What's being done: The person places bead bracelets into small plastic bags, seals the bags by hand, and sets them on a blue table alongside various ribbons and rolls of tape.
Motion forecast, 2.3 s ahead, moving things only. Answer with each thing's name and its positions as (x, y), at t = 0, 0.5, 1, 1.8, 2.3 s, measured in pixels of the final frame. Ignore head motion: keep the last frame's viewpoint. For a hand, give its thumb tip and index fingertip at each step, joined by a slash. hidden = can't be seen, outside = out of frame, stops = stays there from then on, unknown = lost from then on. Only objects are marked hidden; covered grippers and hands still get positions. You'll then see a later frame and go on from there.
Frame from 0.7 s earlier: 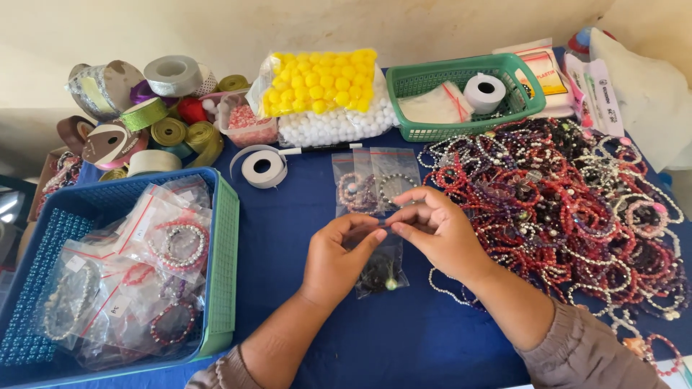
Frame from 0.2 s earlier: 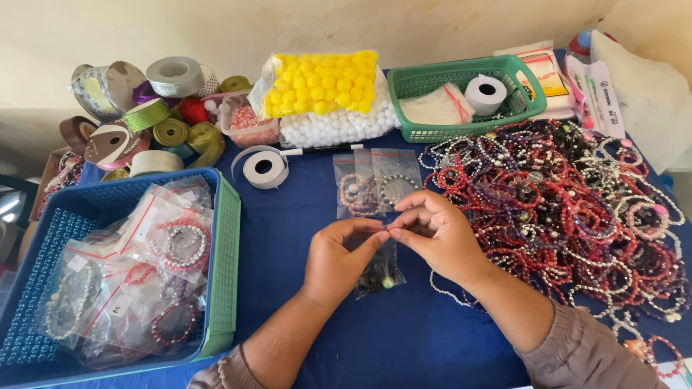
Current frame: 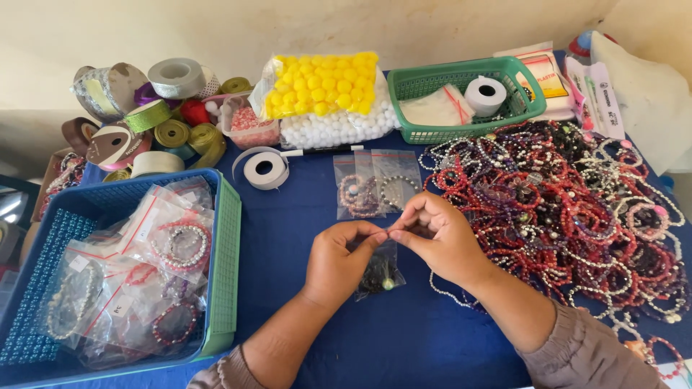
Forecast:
small plastic bag with black bead bracelet: (379, 265) (380, 258) (378, 246) (330, 189) (328, 196)
left hand: (382, 238)/(382, 235) (374, 230)/(374, 229) (359, 217)/(368, 208) (338, 218)/(309, 192) (351, 227)/(315, 192)
right hand: (395, 234)/(405, 220) (399, 231)/(399, 209) (396, 254)/(389, 232) (348, 194)/(358, 161) (361, 185)/(366, 151)

